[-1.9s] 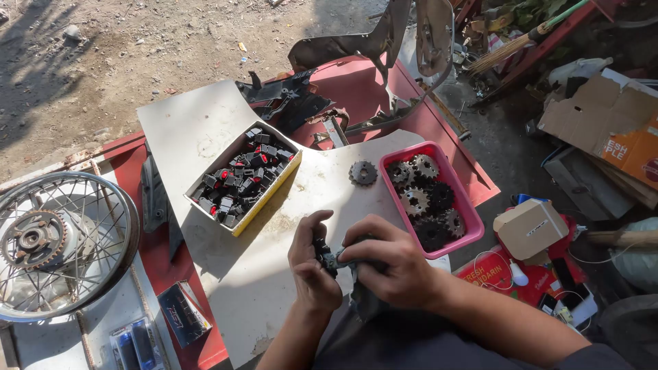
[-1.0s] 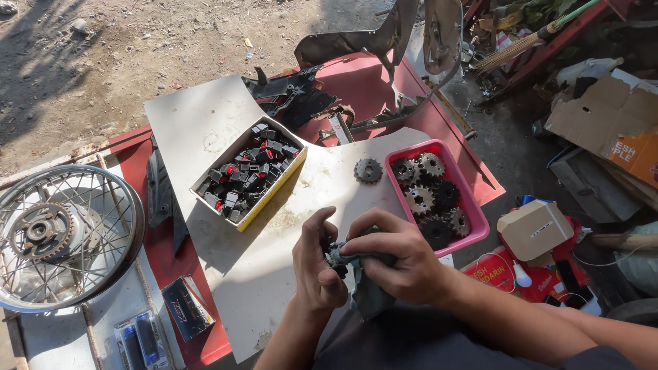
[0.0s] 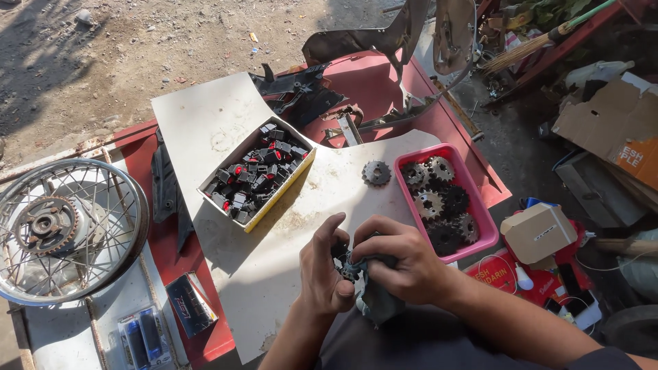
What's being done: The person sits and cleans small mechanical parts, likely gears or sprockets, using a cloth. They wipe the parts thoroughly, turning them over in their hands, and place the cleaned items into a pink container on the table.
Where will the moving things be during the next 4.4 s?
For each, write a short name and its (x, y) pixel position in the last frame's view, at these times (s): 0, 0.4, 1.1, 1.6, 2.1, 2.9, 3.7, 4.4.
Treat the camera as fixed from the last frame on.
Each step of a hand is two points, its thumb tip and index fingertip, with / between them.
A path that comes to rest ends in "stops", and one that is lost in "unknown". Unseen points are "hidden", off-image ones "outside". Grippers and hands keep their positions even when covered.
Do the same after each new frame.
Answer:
small black sprocket: (342, 262) (346, 265) (348, 261) (343, 266) (350, 267) (355, 243) (348, 254) (350, 258)
blue-grey cloth rag: (376, 290) (379, 289) (385, 289) (390, 282) (391, 278) (388, 282) (385, 295) (390, 302)
left hand: (347, 288)/(342, 214) (362, 298)/(344, 212) (386, 293)/(342, 216) (316, 220)/(338, 245) (321, 225)/(344, 249) (340, 218)/(347, 221) (323, 228)/(344, 246) (326, 230)/(341, 251)
right hand: (375, 267)/(355, 264) (376, 266)/(354, 259) (363, 266)/(358, 249) (386, 261)/(379, 236) (374, 249)/(371, 244) (378, 253)/(375, 235) (363, 271)/(364, 261) (363, 279)/(370, 275)

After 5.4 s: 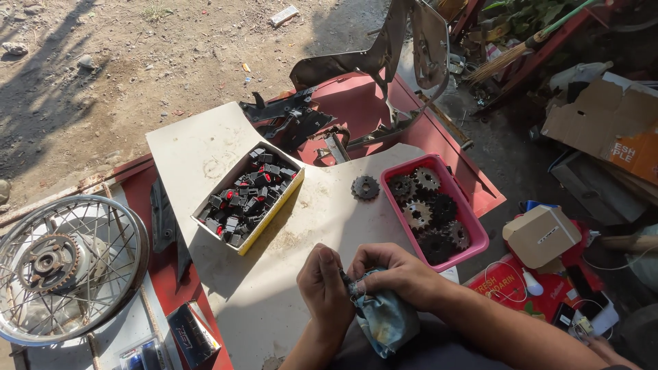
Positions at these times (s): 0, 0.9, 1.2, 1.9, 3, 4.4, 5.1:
blue-grey cloth rag: (382, 313) (384, 319) (387, 320) (387, 320) (388, 318) (395, 320) (395, 320)
left hand: (324, 252)/(340, 272) (332, 248)/(345, 271) (335, 250)/(346, 272) (335, 247)/(345, 272) (347, 248)/(348, 277) (355, 253)/(360, 276) (355, 253)/(364, 275)
right hand: (363, 287)/(358, 281) (366, 294)/(358, 274) (368, 293)/(358, 277) (368, 288)/(360, 279) (366, 286)/(361, 276) (379, 295)/(370, 279) (380, 287)/(371, 278)

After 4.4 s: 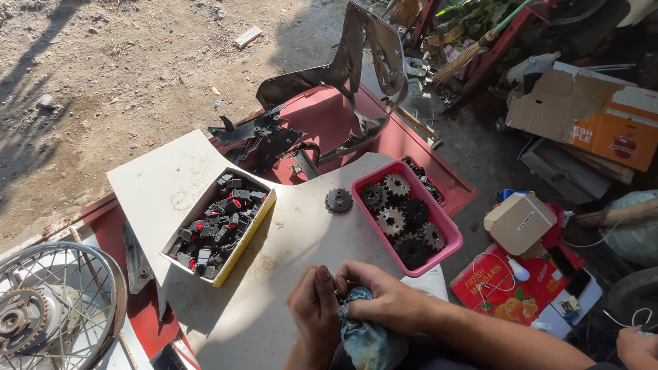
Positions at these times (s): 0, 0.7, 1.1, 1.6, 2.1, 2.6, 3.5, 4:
small black sprocket: hidden hidden hidden (328, 294) (310, 289) (289, 281) (298, 280) (302, 280)
blue-grey cloth rag: (369, 334) (371, 334) (367, 335) (361, 322) (325, 285) (316, 293) (326, 285) (318, 291)
left hand: (323, 270)/(332, 293) (322, 271)/(335, 292) (317, 268)/(329, 293) (312, 266)/(326, 291) (289, 254)/(333, 236) (262, 260)/(304, 225) (296, 251)/(324, 222) (289, 254)/(320, 225)
right hand: (352, 311)/(342, 295) (354, 301)/(343, 293) (348, 311)/(339, 296) (348, 278)/(343, 275) (319, 267)/(305, 241) (314, 295)/(297, 261) (325, 269)/(308, 258) (312, 291)/(296, 280)

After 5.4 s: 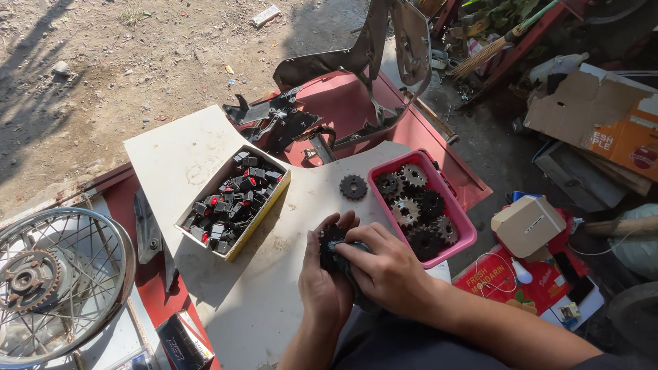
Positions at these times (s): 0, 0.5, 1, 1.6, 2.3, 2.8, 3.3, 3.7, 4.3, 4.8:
small black sprocket: (332, 249) (321, 248) hidden hidden (314, 249) (312, 257) (318, 258) (316, 260) (323, 262) (325, 260)
blue-grey cloth rag: (358, 275) (358, 276) (347, 273) (350, 265) (342, 273) (329, 277) (330, 270) (326, 267) (337, 262) (338, 258)
left hand: (308, 235)/(337, 215) (296, 234)/(326, 213) (312, 235)/(341, 216) (321, 237)/(353, 227) (284, 232)/(317, 209) (291, 239)/(317, 214) (295, 242)/(323, 219) (293, 245)/(319, 222) (302, 240)/(330, 219) (306, 238)/(333, 216)
right hand: (350, 263)/(335, 246) (357, 248)/(339, 236) (341, 243)/(330, 213) (343, 234)/(338, 221) (340, 248)/(321, 241) (324, 276)/(308, 264) (331, 274)/(316, 262) (329, 280)/(316, 271) (337, 260)/(323, 249) (338, 256)/(323, 243)

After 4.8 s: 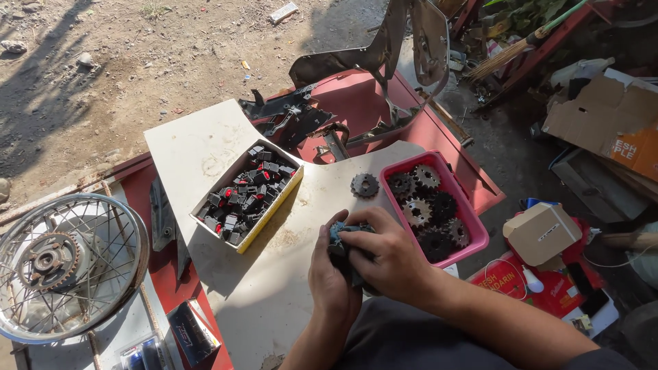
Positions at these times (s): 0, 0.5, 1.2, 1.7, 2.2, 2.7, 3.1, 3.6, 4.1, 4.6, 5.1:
small black sprocket: (338, 254) (335, 257) (347, 247) (370, 238) (360, 241) (343, 232) (343, 226) (341, 240) (336, 243) (334, 238) (324, 244)
blue-grey cloth rag: (352, 252) (349, 255) (365, 249) (392, 239) (371, 233) (356, 237) (352, 245) (357, 244) (354, 246) (345, 242) (338, 244)
left hand: (320, 231)/(348, 210) (316, 231)/(343, 211) (328, 222)/(357, 203) (349, 214)/(376, 193) (338, 207)/(365, 188) (325, 209)/(352, 187) (319, 216)/(345, 194) (322, 221)/(347, 202) (318, 224)/(341, 203) (318, 222)/(339, 202) (311, 220)/(327, 197)
right hand: (351, 250)/(337, 236) (351, 261)/(333, 247) (364, 242)/(350, 228) (392, 233)/(376, 219) (378, 242)/(360, 229) (364, 243)/(342, 228) (358, 261)/(341, 247) (357, 234)/(342, 223) (348, 238)/(334, 232) (348, 252)/(335, 245) (355, 263)/(326, 242)

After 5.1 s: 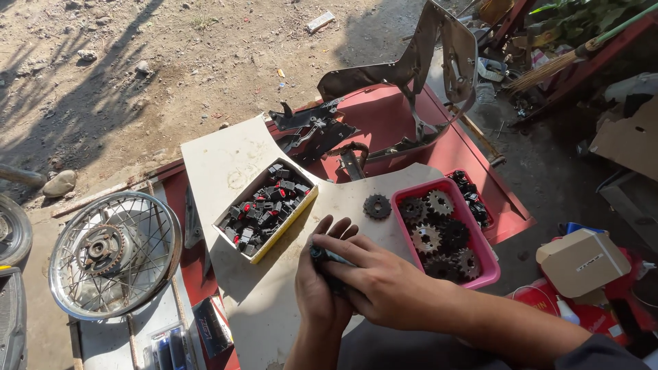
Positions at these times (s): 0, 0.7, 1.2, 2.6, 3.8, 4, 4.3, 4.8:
small black sprocket: (324, 264) (323, 248) (331, 260) (327, 264) (321, 259) stops
blue-grey cloth rag: (332, 269) (349, 298) (357, 287) (352, 299) (347, 311) (356, 291) (353, 306) (368, 306)
left hand: (312, 240)/(332, 217) (302, 236)/(327, 214) (313, 241)/(341, 218) (312, 249)/(338, 228) (292, 247)/(328, 223) (290, 243)/(323, 218) (293, 243)/(327, 220) (290, 249)/(321, 218)
right hand: (348, 290)/(320, 267) (335, 278)/(321, 269) (341, 245)/(327, 234) (336, 276)/(326, 268) (331, 287)/(321, 280) (343, 257)/(332, 245) (334, 280)/(324, 272) (352, 270)/(344, 261)

